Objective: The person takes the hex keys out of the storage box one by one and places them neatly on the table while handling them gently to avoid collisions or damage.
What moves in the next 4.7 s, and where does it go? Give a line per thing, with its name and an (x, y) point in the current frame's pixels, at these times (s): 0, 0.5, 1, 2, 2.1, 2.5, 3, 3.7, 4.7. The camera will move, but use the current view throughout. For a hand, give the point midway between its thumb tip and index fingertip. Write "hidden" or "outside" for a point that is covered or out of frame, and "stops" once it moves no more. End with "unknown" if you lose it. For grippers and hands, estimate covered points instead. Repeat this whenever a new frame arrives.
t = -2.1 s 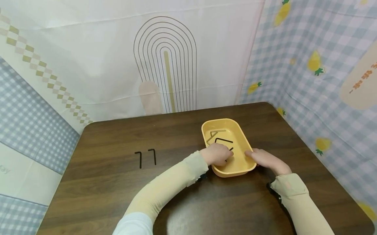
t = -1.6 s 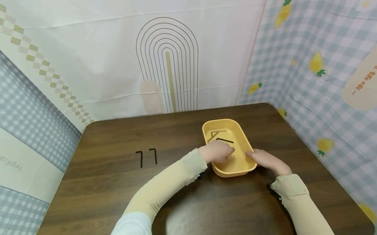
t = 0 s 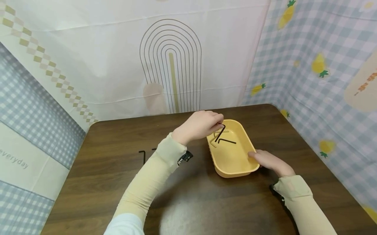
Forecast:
black hex key: (220, 133) (204, 131) (185, 137) (172, 151) stops
left hand: (221, 126) (204, 125) (185, 131) (170, 145) (169, 145) stops

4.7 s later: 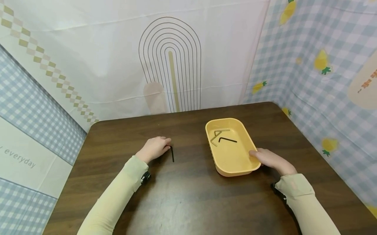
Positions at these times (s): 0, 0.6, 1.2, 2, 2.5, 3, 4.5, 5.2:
left hand: (170, 147) (170, 147) (170, 147) (169, 141) (181, 128) (206, 120) (220, 141) (221, 142)

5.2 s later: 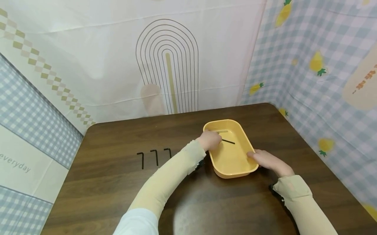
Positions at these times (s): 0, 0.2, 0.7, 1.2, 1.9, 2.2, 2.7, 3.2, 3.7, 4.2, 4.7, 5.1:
silver hex key: hidden hidden hidden hidden hidden hidden hidden hidden (232, 147) (220, 137) (199, 127) (196, 129)
left hand: (219, 144) (218, 144) (219, 145) (220, 144) (222, 142) (222, 141) (229, 142) (236, 142) (235, 136) (222, 127) (199, 118) (194, 120)

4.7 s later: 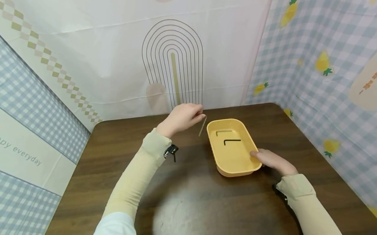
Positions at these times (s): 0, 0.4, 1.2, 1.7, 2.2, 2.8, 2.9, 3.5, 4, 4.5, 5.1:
silver hex key: (203, 126) (200, 127) (190, 143) (189, 147) stops
left hand: (203, 117) (197, 118) (191, 134) (189, 139) (185, 140) stops

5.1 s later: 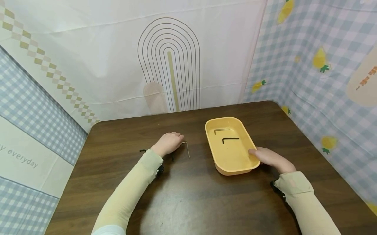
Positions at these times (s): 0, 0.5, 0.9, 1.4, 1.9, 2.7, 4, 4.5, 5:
left hand: (183, 142) (182, 142) (186, 136) (207, 127) (227, 134) (225, 136) (224, 137) (227, 141) (226, 142)

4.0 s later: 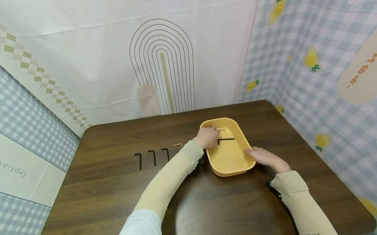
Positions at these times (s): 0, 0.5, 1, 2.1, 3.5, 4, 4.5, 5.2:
left hand: (220, 138) (222, 142) (221, 142) (219, 145) (222, 142) (222, 140) (225, 143) (229, 146)

